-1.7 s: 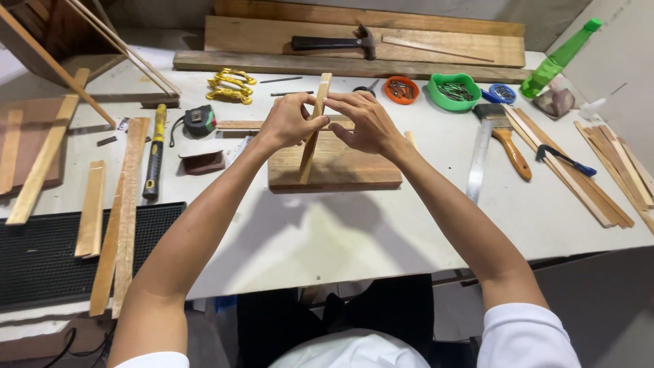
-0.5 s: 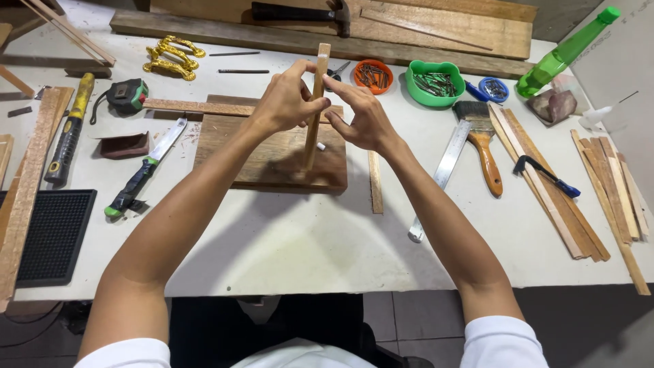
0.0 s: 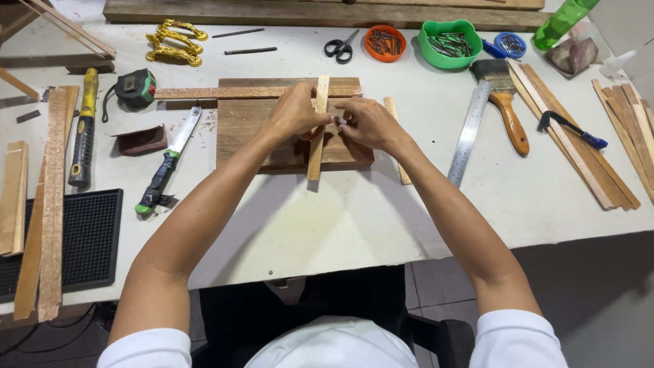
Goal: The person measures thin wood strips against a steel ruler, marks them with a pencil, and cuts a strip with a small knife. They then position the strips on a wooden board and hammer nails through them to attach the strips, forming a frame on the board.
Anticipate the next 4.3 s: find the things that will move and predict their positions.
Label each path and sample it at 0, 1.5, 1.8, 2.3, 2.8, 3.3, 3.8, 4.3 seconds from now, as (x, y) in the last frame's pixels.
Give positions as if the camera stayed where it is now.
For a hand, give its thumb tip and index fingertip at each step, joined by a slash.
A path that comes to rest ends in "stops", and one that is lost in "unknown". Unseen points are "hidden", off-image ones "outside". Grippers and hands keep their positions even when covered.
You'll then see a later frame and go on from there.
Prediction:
short wood strip: (319, 128) (306, 113) (296, 122) (324, 130) (324, 136) (328, 139) (330, 141) (326, 134)
left hand: (328, 119)/(313, 101) (306, 98)/(305, 76) (295, 108)/(285, 74) (321, 114)/(316, 94) (322, 122)/(314, 109) (322, 128)/(317, 116) (311, 105)/(308, 99) (311, 97)/(312, 89)
right hand: (341, 126)/(333, 103) (325, 107)/(313, 77) (321, 117)/(315, 86) (326, 128)/(327, 96) (323, 135)/(327, 104) (326, 137)/(329, 105) (335, 111)/(323, 104) (329, 104)/(324, 97)

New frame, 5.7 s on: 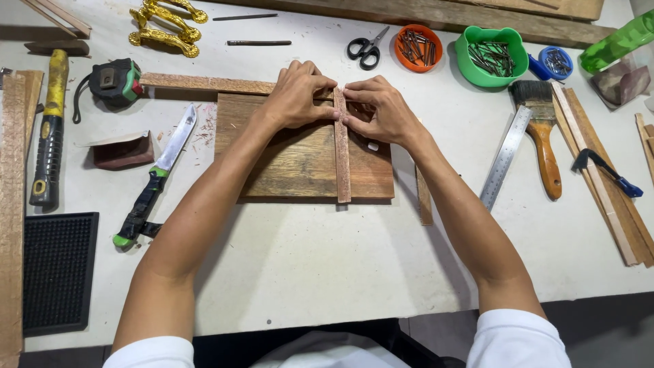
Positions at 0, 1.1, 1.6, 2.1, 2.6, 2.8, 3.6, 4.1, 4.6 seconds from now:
left hand: (337, 123)/(333, 87) (335, 124)/(330, 87) (336, 122)/(335, 84) (348, 116)/(347, 94) (452, 161)/(460, 145) (476, 150)/(483, 134) (527, 71)/(529, 63) (533, 48)/(527, 54) (530, 53)/(527, 55)
right hand: (342, 121)/(345, 92) (340, 124)/(343, 95) (339, 121)/(340, 101) (373, 137)/(376, 118) (488, 175)/(496, 162) (519, 167)/(526, 155) (565, 84)/(568, 74) (547, 68)/(545, 64) (541, 64)/(546, 67)

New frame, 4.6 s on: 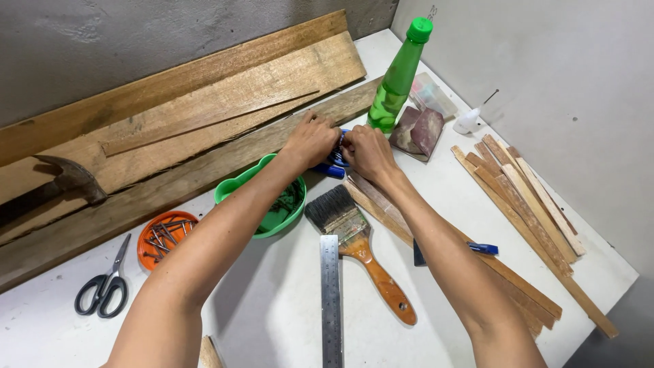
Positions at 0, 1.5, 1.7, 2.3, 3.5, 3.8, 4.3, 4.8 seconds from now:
small nail: hidden outside outside outside (92, 345) (95, 339) stops
left hand: (330, 138)/(332, 138) outside outside outside/(79, 339) (133, 366)/(115, 321) (109, 343)/(106, 319) (101, 332)/(105, 327) (105, 343)/(105, 337)
right hand: (344, 148)/(350, 148) outside outside (91, 360)/(67, 361) (104, 335)/(100, 331) (99, 341)/(104, 333) (110, 332)/(107, 330) (115, 331)/(113, 328)

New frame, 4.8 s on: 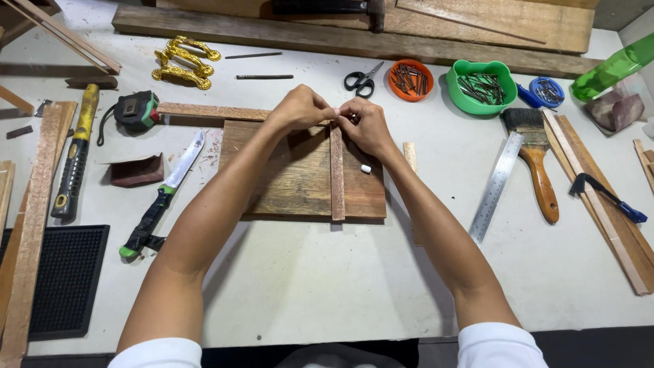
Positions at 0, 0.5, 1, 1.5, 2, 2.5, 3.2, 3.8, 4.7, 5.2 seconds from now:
long wood strip: (262, 114) (262, 114) (262, 114) (262, 114) (271, 115) (272, 112) (275, 106) (277, 106) (275, 105) (271, 103)
left hand: (338, 119)/(331, 119) (338, 136)/(334, 117) (342, 140)/(331, 125) (346, 143)/(337, 116) (342, 135)/(325, 127) (340, 132)/(334, 115) (338, 131)/(332, 113) (340, 133)/(334, 112) (337, 138)/(329, 112) (335, 144)/(332, 104)
right hand: (339, 119)/(337, 117) (349, 121)/(341, 109) (343, 129)/(344, 118) (346, 131)/(345, 114) (375, 111)/(362, 101) (367, 123)/(362, 112) (376, 128)/(367, 109) (366, 127)/(366, 118) (340, 144)/(356, 110) (343, 140)/(361, 110)

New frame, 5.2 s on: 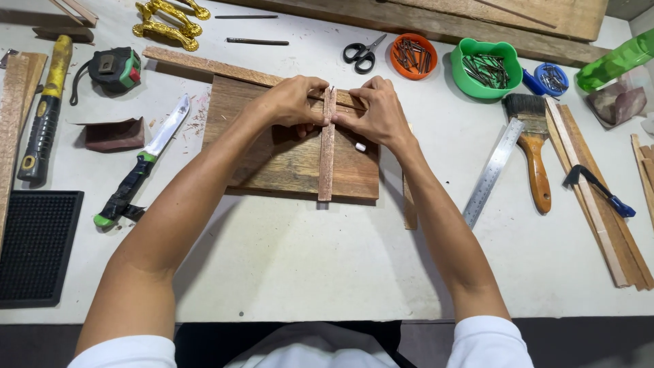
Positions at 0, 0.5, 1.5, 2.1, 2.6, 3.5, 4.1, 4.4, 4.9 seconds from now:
short wood strip: (327, 145) (327, 144) (324, 139) (302, 141) (293, 151) stops
long wood strip: (257, 78) (257, 74) (242, 96) stops
small hammer with yellow and black handle: (47, 103) (47, 103) (47, 103) (47, 103) (47, 103) (47, 103) (38, 105) (31, 102) (23, 117)
left hand: (324, 126)/(322, 83) (324, 123)/(321, 82) (317, 114)/(307, 122) (297, 134)/(276, 136) (199, 152)/(179, 157) (6, 107)/outside (44, 80)/(14, 79) (31, 78)/(27, 85) (24, 85)/(16, 74)
right hand: (333, 122)/(353, 92) (331, 124)/(350, 93) (327, 116)/(329, 109) (326, 136)/(335, 134) (217, 141)/(219, 128) (27, 96)/(15, 79) (45, 49)/(28, 34) (43, 47)/(31, 33) (60, 45)/(63, 35)

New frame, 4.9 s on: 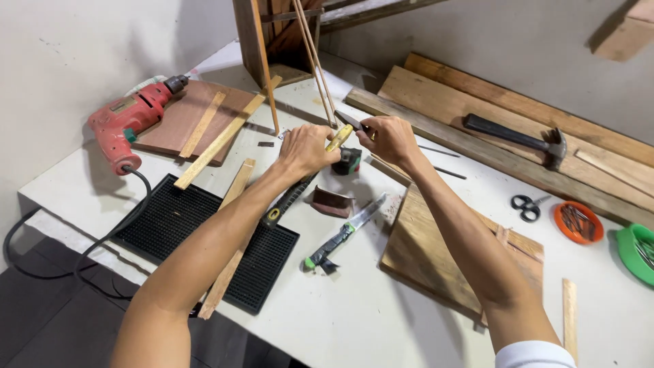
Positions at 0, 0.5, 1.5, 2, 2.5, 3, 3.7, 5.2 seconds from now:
short wood strip: (501, 243) (501, 243) (501, 243) (487, 260) stops
long wood strip: (472, 212) (472, 212) (472, 212) (441, 186) (443, 187) (439, 186) (441, 186) (462, 199)
small hammer with yellow and black handle: (312, 170) (383, 187) (443, 195) (463, 175) (467, 179) (464, 179) (465, 180) (455, 193)
left hand: (332, 153)/(327, 145) (424, 185)/(420, 169) (485, 204)/(485, 191) (497, 190)/(502, 185) (503, 197)/(511, 194) (500, 203)/(505, 198) (502, 204)/(506, 198) (490, 204)/(509, 198)
right hand: (360, 135)/(361, 130) (456, 172)/(460, 163) (515, 206)/(518, 200) (499, 242)/(535, 212) (498, 245)/(529, 215) (496, 246)/(529, 215) (497, 245)/(526, 215) (496, 246)/(503, 221)

